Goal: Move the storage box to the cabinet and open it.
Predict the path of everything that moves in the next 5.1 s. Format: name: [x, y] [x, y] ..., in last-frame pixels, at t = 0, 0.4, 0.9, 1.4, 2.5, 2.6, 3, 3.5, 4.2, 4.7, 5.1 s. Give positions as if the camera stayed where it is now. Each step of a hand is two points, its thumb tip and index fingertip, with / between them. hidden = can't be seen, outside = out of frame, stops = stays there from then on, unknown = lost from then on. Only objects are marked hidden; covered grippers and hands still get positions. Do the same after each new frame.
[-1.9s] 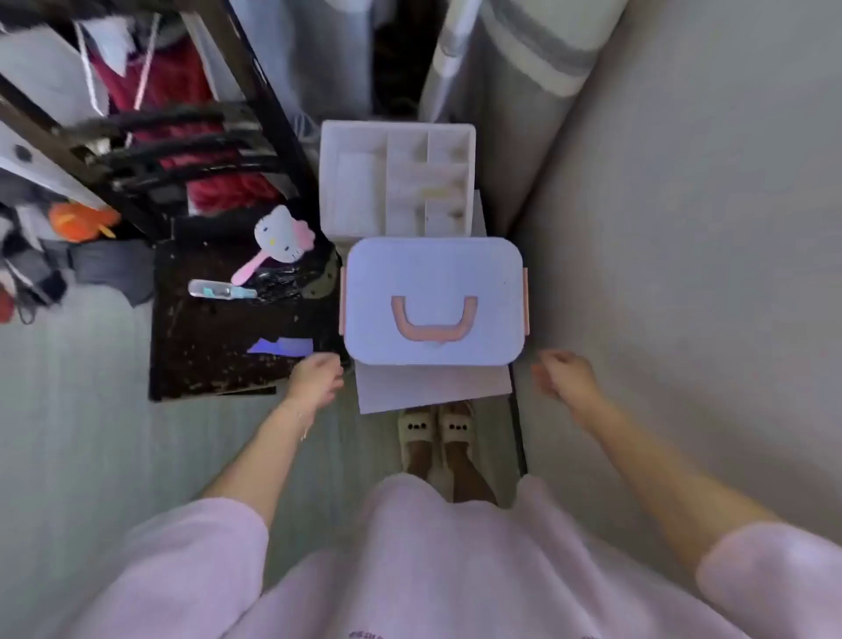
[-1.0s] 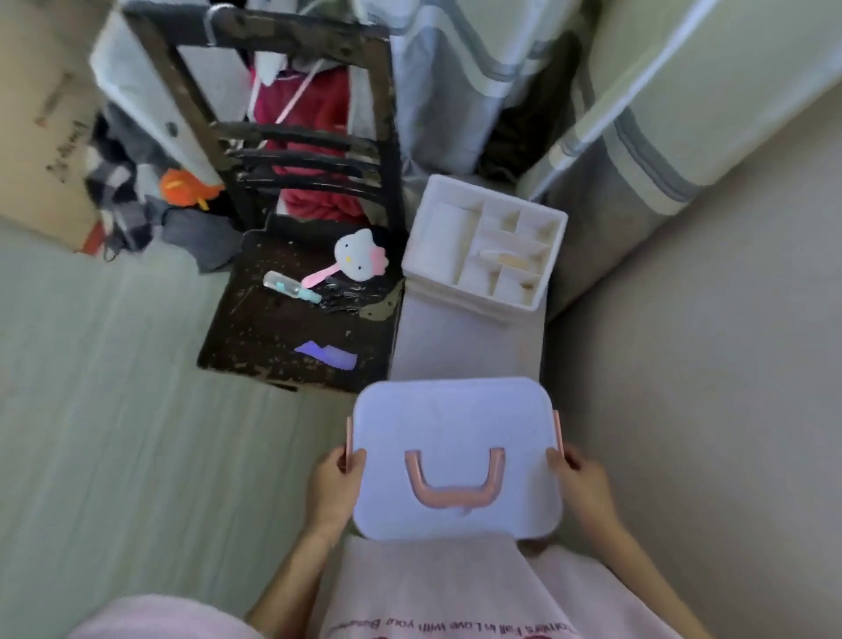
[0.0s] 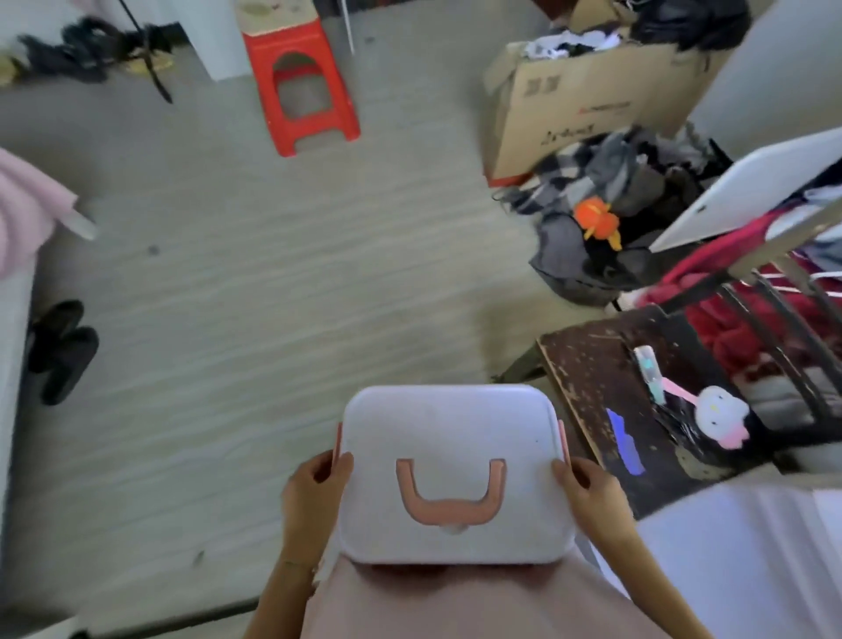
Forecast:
pink storage box: [455, 477] [337, 345] [267, 155] [188, 74] outside outside outside outside outside outside outside
white lid with pink handle: [455, 474] [334, 341] [263, 148] [183, 67] outside outside outside outside outside outside outside
left hand: [347, 455]/[354, 463] [238, 357]/[244, 354] [182, 179]/[183, 170] [115, 98]/[121, 97] outside outside outside outside outside outside outside
right hand: [552, 462]/[552, 477] [423, 313]/[421, 319] [340, 126]/[338, 129] [247, 43]/[248, 51] outside outside outside outside outside outside outside

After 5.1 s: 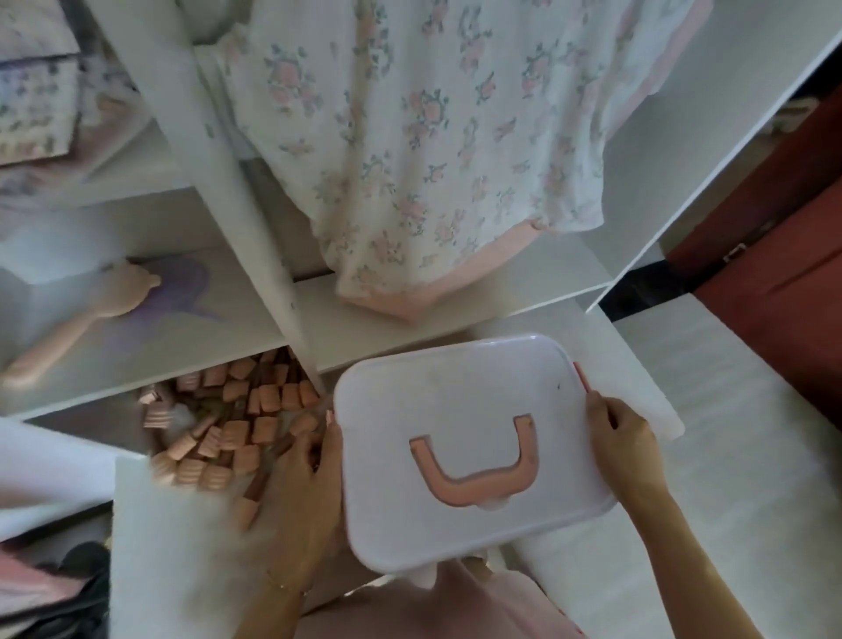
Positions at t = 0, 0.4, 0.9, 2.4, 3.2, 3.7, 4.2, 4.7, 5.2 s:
pink storage box: [474, 456] [491, 420] [485, 425] [485, 440] [485, 440] [485, 440] [485, 440] [497, 489] [471, 522]
white lid with pink handle: [474, 451] [490, 416] [484, 421] [500, 324] [529, 268] [517, 274] [516, 266] stops
clear tray of manicure tools: hidden hidden hidden [498, 423] [498, 423] [489, 411] [505, 426] [575, 520] [564, 560]
left hand: [330, 417]/[331, 418] [353, 406]/[347, 403] [341, 425]/[345, 426] [402, 326]/[404, 310] [460, 266]/[458, 295] [475, 324]/[467, 325] [463, 312]/[456, 318] [618, 442]/[608, 434] [574, 496]/[536, 511]
right hand: [594, 391]/[595, 432] [590, 335]/[586, 364] [580, 333]/[579, 342] [509, 252]/[506, 283] [550, 291]/[536, 275] [531, 290]/[514, 288] [553, 312]/[537, 293] [604, 376]/[587, 404] [578, 421]/[567, 405]

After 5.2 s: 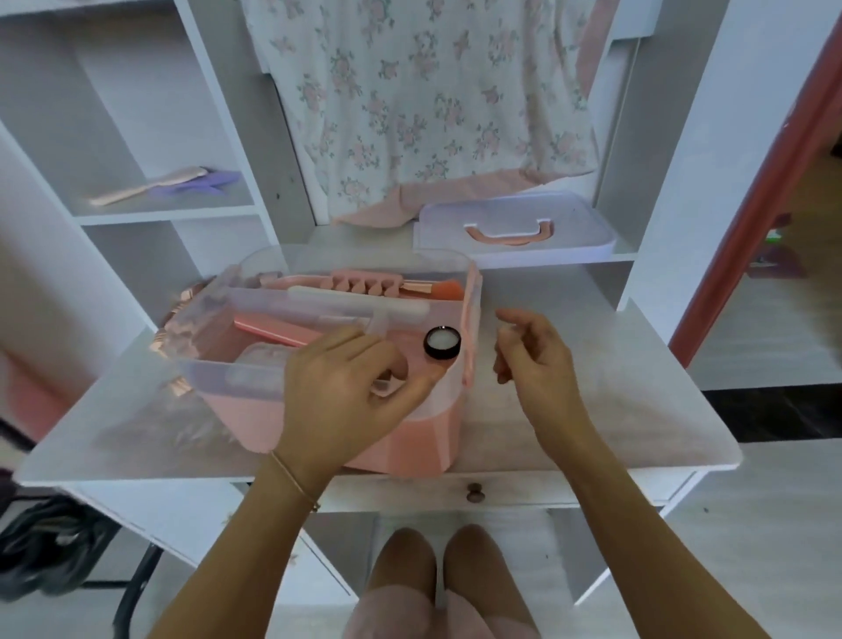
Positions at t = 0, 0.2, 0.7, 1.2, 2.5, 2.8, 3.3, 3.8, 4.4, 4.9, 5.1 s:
pink storage box: [335, 402] [332, 403] [327, 399] [346, 403] [420, 403] [440, 400] [436, 395] [423, 393] stops
clear tray of manicure tools: [329, 329] [329, 326] [325, 327] [327, 323] [396, 324] [415, 321] [400, 319] [417, 327] [406, 284] [476, 227] [496, 231]
left hand: [427, 351]/[392, 380] [419, 352]/[396, 389] [398, 368]/[377, 360] [196, 367]/[168, 329] [241, 368]/[246, 347] [264, 364]/[272, 356] [264, 382]/[277, 381] [278, 390]/[218, 333] [240, 350]/[200, 304] [368, 235]/[357, 205] [395, 247]/[388, 211]
right hand: [498, 326]/[490, 307] [464, 352]/[467, 315] [497, 352]/[513, 314] [361, 392]/[328, 369] [219, 321]/[272, 354] [239, 319]/[269, 351] [206, 325]/[262, 352] [377, 365]/[399, 353] [369, 330]/[370, 329] [455, 232]/[455, 226] [475, 245]/[476, 244]

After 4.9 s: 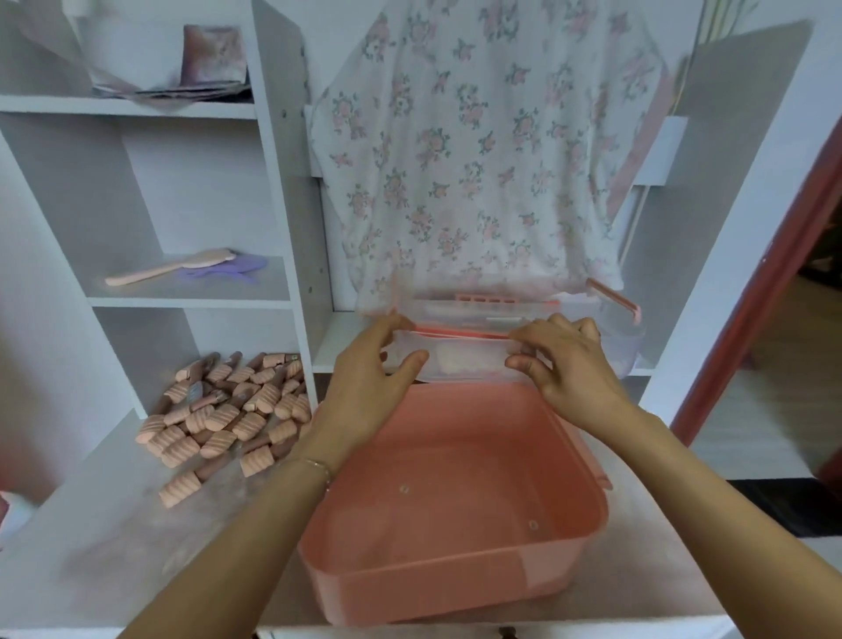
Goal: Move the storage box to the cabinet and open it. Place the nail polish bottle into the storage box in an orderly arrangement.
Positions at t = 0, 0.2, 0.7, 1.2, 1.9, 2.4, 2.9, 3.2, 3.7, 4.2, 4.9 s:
pink storage box: [454, 498] [454, 498] [444, 498] [424, 522] [399, 534] [397, 518] stops
clear tray of manicure tools: [507, 332] [521, 333] [550, 340] [553, 341] [497, 331] stops
pink nail polish bottle: hidden hidden hidden hidden hidden hidden [249, 393] [237, 355] [246, 485] [234, 492] [235, 490]
pink nail polish bottle: hidden hidden hidden hidden hidden hidden [210, 413] [176, 393] [173, 426] [186, 441] [187, 442]
left hand: [425, 351]/[422, 325] [443, 358]/[434, 320] [422, 391]/[415, 373] [411, 396]/[415, 397] [285, 416]/[301, 409] [200, 401]/[208, 396] [220, 408]/[211, 403] [196, 397]/[177, 376] [207, 427]/[183, 409] [212, 443]/[181, 441] [213, 445]/[187, 436]
right hand: [509, 353]/[508, 345] [523, 362]/[523, 361] [560, 378]/[553, 360] [568, 376]/[570, 338] [342, 406]/[332, 406] [252, 388]/[266, 394] [253, 394]/[254, 381] [252, 358]/[240, 350] [253, 479]/[247, 482] [234, 495]/[222, 474] [234, 477]/[225, 461]

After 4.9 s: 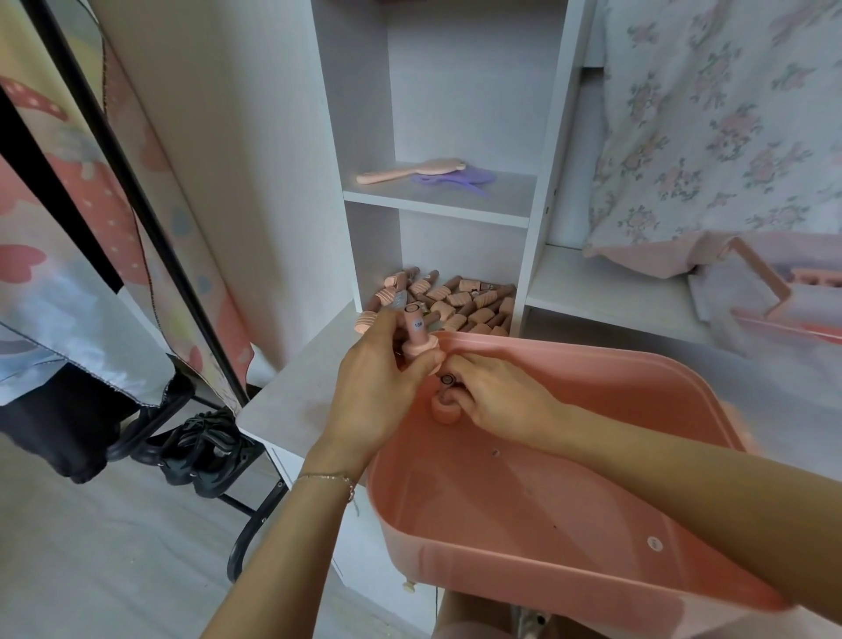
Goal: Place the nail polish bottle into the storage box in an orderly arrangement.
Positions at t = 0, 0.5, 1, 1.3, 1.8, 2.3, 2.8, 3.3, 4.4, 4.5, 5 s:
pink storage box: [566, 485] [566, 485] [566, 485] [575, 485] [589, 480] [598, 485] [600, 487] [597, 489] [570, 465] stops
pink nail polish bottle: [420, 341] [437, 351] [449, 357] [471, 414] [467, 444] [442, 425] [443, 420] [445, 415] stops
left hand: [440, 351]/[421, 335] [453, 371]/[455, 346] [466, 383]/[473, 348] [409, 350]/[417, 333] [401, 355]/[413, 359] [401, 357]/[412, 356] [400, 356]/[411, 355] [400, 356]/[412, 354] [374, 318]/[384, 318] [380, 324]/[387, 320] [396, 344]/[400, 340]
right hand: [444, 387]/[435, 370] [448, 320]/[439, 299] [458, 336]/[453, 325] [469, 399]/[470, 386] [477, 464]/[484, 443] [446, 445]/[443, 452] [439, 433]/[451, 434] [443, 431]/[455, 428] [448, 288]/[435, 287] [446, 294]/[433, 291] [442, 329]/[454, 311]

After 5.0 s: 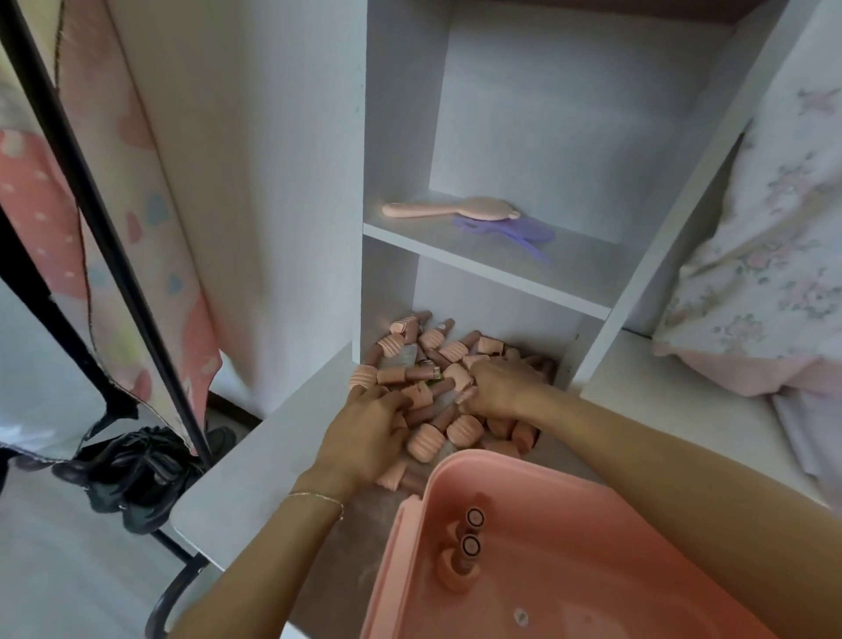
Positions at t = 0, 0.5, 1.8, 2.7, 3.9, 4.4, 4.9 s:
pink nail polish bottle: hidden [463, 402] outside outside [460, 612] stops
pink nail polish bottle: hidden [393, 416] [434, 441] [439, 440] [439, 440] [441, 447] [479, 506]
left hand: [400, 422]/[405, 414] [390, 429]/[398, 397] [461, 446]/[459, 384] [461, 451]/[460, 389] [461, 450]/[461, 392] [469, 458]/[466, 394] [497, 526]/[499, 481]
right hand: [457, 404]/[471, 381] [459, 413]/[478, 391] [530, 632]/outside outside [459, 611]/[464, 603] [481, 612]/[496, 612] [536, 484]/[538, 466]

